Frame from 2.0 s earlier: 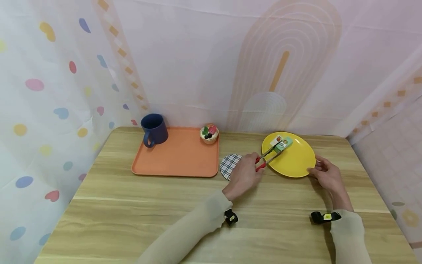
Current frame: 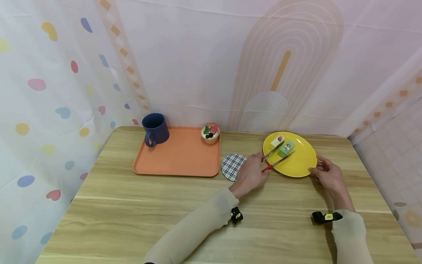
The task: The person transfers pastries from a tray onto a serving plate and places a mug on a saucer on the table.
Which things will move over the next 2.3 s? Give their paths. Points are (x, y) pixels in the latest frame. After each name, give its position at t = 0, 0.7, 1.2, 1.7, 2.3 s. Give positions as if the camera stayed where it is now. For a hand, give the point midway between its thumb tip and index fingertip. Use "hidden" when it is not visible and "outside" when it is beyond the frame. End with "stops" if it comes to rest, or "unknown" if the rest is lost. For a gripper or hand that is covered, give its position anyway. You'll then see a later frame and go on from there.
red-handled metal tongs: (269, 161) (263, 165) (255, 163) (246, 162) (234, 160)
left hand: (255, 164) (250, 168) (244, 167) (235, 164) (224, 161)

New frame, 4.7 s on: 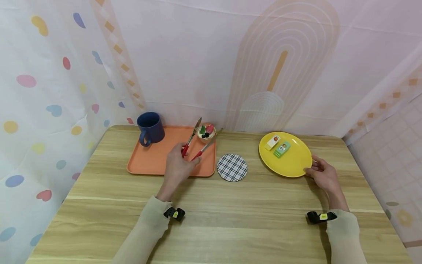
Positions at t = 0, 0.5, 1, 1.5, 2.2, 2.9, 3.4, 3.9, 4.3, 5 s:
red-handled metal tongs: (194, 150) (192, 151) (193, 151) (193, 152) (192, 152) (191, 152) (192, 153) (196, 152) (200, 152) (210, 153)
round fruit tart: (206, 133) (206, 133) (206, 133) (206, 133) (205, 133) (205, 133) (207, 133) (211, 132) (216, 132) (228, 133)
left hand: (185, 152) (183, 153) (184, 154) (184, 154) (183, 153) (182, 153) (183, 155) (187, 154) (191, 154) (201, 156)

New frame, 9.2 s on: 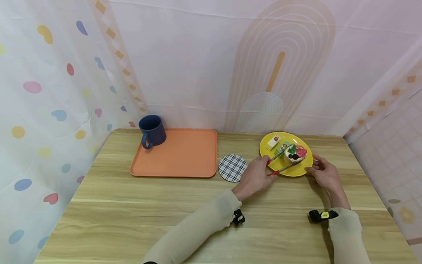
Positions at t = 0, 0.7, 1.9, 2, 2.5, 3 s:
red-handled metal tongs: (275, 166) (277, 167) (277, 168) (276, 168) (273, 171) (267, 172)
left hand: (262, 168) (264, 170) (264, 170) (263, 170) (261, 173) (255, 173)

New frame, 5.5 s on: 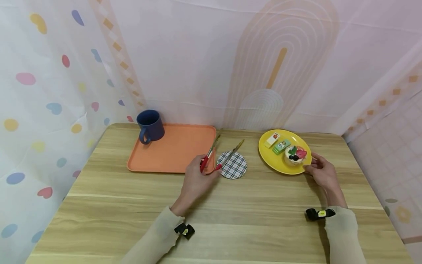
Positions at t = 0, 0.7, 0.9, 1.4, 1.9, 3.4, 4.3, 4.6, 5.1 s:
red-handled metal tongs: (214, 162) (201, 160) (198, 160) (187, 161) (175, 164) (148, 178) (143, 183) stops
left hand: (205, 165) (193, 162) (189, 163) (179, 163) (167, 165) (141, 179) (137, 187) (137, 189) (135, 185)

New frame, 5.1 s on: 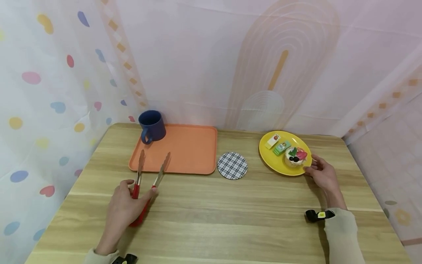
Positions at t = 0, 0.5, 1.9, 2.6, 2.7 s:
left hand: (136, 184) (131, 175) (125, 142) (128, 134) (129, 133)
right hand: (297, 160) (297, 160) (289, 149) (265, 153) (262, 153)

